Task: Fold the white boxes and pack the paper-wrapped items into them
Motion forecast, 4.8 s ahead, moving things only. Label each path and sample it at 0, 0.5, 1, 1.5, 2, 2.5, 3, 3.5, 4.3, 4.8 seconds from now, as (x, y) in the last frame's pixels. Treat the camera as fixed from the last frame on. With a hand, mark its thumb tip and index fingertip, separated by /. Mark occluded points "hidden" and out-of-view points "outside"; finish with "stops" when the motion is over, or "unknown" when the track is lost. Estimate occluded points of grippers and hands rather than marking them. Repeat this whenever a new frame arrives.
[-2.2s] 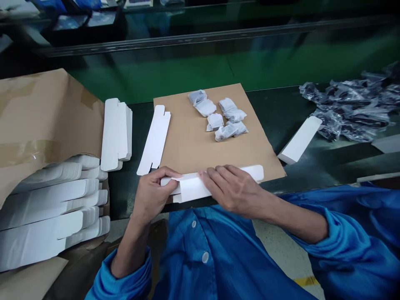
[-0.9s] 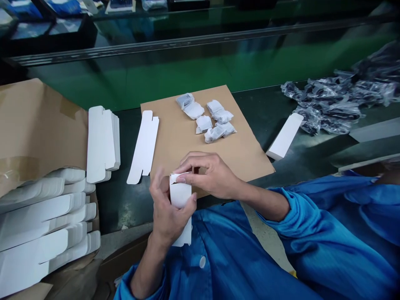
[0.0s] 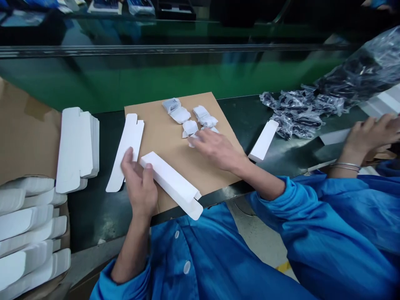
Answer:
white cardboard box: (171, 182) (165, 183) (165, 188) (160, 188) (156, 193) (153, 191) (151, 193) (237, 154) (254, 142) (254, 142)
white cardboard box: (126, 150) (126, 150) (126, 150) (126, 150) (126, 150) (126, 150) (126, 150) (126, 150) (122, 143) (141, 150)
paper-wrapped item: (197, 139) (212, 164) (208, 181) (199, 178) (198, 179) (191, 183) (183, 186) hidden hidden hidden
left hand: (150, 167)/(137, 150) (183, 184)/(183, 164) (178, 192)/(199, 191) (173, 191)/(196, 188) (181, 195)/(192, 193) (179, 197)/(190, 196) (175, 196)/(187, 198) (196, 191)/(203, 175) (144, 164)/(129, 148) (138, 177)/(125, 158)
right hand: (198, 144)/(194, 144) (214, 172)/(209, 159) (215, 186)/(205, 175) (200, 186)/(193, 175) (205, 185)/(197, 176) (198, 187)/(192, 177) (189, 194)/(182, 180) (241, 124)/(235, 119) (214, 159)/(208, 150) (146, 158)/(145, 148)

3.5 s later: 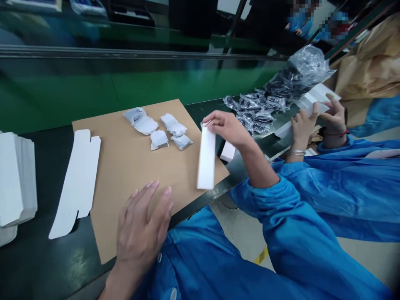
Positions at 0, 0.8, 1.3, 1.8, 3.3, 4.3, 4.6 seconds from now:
white cardboard box: (207, 157) (215, 144) stops
white cardboard box: (76, 182) (55, 170) (75, 179) (114, 214) (115, 248) (123, 250) (118, 248)
left hand: (170, 204)/(171, 188) (103, 187)/(79, 171) (89, 208)/(68, 187) (85, 220)/(95, 208) (140, 226)/(122, 205) (148, 219)/(113, 189) (149, 219)/(114, 188)
right hand: (206, 128)/(200, 124) (185, 167)/(177, 158) (95, 184)/(98, 169) (143, 212)/(128, 187) (124, 165)/(124, 174) (127, 213)/(123, 208) (130, 214)/(123, 214)

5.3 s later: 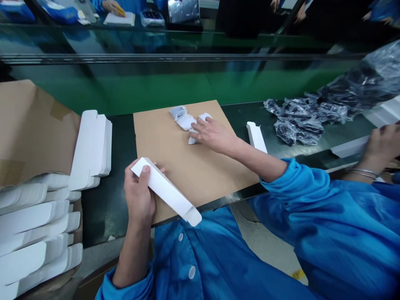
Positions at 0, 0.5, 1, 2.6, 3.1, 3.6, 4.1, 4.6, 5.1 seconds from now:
white cardboard box: (166, 191) (171, 191) (164, 191) (264, 146) (254, 148) stops
white cardboard box: (88, 149) (88, 149) (88, 149) (92, 143) (174, 157) (185, 190) (190, 180) (170, 200) (173, 212)
paper-wrapped item: (195, 137) (198, 162) (207, 156) hidden hidden hidden hidden hidden hidden
left hand: (150, 164)/(143, 158) (177, 197)/(182, 182) (180, 189)/(198, 181) (107, 160)/(94, 149) (176, 200)/(171, 181) (162, 191)/(161, 185) (149, 190)/(146, 175) (177, 189)/(158, 170) (182, 195)/(171, 179)
right hand: (200, 132)/(194, 136) (201, 172)/(195, 156) (215, 154)/(213, 149) (270, 117)/(269, 118) (176, 168)/(170, 157) (196, 196)/(187, 172) (201, 181)/(193, 167) (177, 199)/(169, 176) (170, 180)/(173, 176)

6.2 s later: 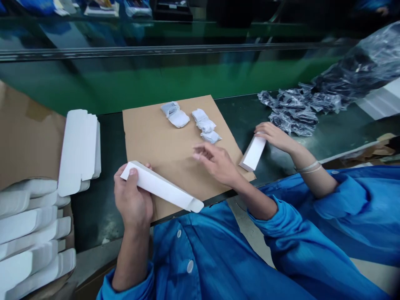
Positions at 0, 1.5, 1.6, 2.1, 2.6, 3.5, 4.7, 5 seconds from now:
white cardboard box: (162, 187) (148, 196) (148, 198) (148, 199) (146, 197) (252, 138) stops
white cardboard box: (76, 152) (76, 152) (76, 152) (76, 152) (76, 152) (147, 156) (182, 150) (163, 191)
paper-wrapped item: (211, 137) (223, 157) (223, 158) (189, 181) hidden hidden hidden hidden
left hand: (137, 168)/(132, 164) (174, 191)/(186, 187) (175, 192)/(186, 189) (175, 197)/(186, 193) (178, 193)/(187, 183) (145, 189)/(143, 177) (148, 205)/(125, 166) (178, 184)/(144, 161)
right hand: (186, 167)/(184, 154) (228, 162)/(223, 151) (230, 164)/(223, 155) (189, 180)/(180, 178) (177, 184)/(175, 165) (154, 173)/(153, 157) (190, 175)/(192, 155) (171, 198)/(165, 163)

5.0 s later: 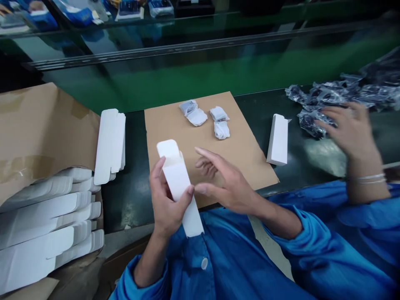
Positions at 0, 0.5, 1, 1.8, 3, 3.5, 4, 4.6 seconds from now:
white cardboard box: (179, 188) (191, 204) (191, 204) (188, 187) (172, 181) (175, 182) (293, 146) (302, 149)
white cardboard box: (109, 146) (109, 146) (109, 146) (109, 146) (109, 146) (109, 146) (108, 143) (199, 193)
paper-wrapped item: (221, 130) (221, 130) (221, 130) (221, 129) (208, 169) hidden hidden hidden
left hand: (195, 183)/(164, 159) (200, 191)/(188, 177) (204, 192)/(171, 165) (162, 162)/(151, 149) (190, 183)/(205, 183) (202, 186)/(215, 181) (117, 159)/(116, 153) (179, 196)/(161, 171)
right hand: (189, 197)/(184, 163) (190, 161)/(193, 166) (187, 184)/(186, 182) (219, 137)/(219, 129) (213, 173)/(200, 164) (204, 169)/(203, 151) (284, 109)/(288, 103) (207, 191)/(206, 189)

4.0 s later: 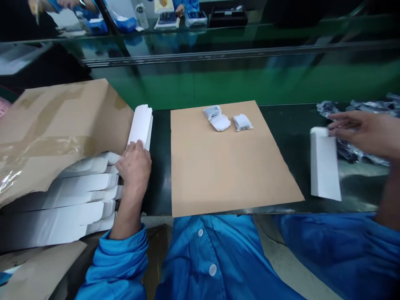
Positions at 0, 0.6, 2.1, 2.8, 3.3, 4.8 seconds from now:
white cardboard box: (325, 164) (342, 168) (342, 168) hidden hidden hidden
white cardboard box: (139, 133) (221, 194) (205, 196) (213, 201) (211, 205) (194, 178)
paper-wrapped item: (242, 122) (242, 122) (242, 122) (242, 122) (242, 122) (248, 145)
left hand: (144, 149)/(143, 144) (201, 192)/(187, 166) (213, 190)/(207, 172) (219, 194)/(201, 158) (217, 197)/(204, 162) (212, 181)/(224, 171)
right hand: (319, 125)/(323, 120) (227, 194)/(226, 192) (232, 158)/(223, 159) (217, 179)/(212, 175) (215, 192)/(205, 189) (257, 141)/(244, 133)

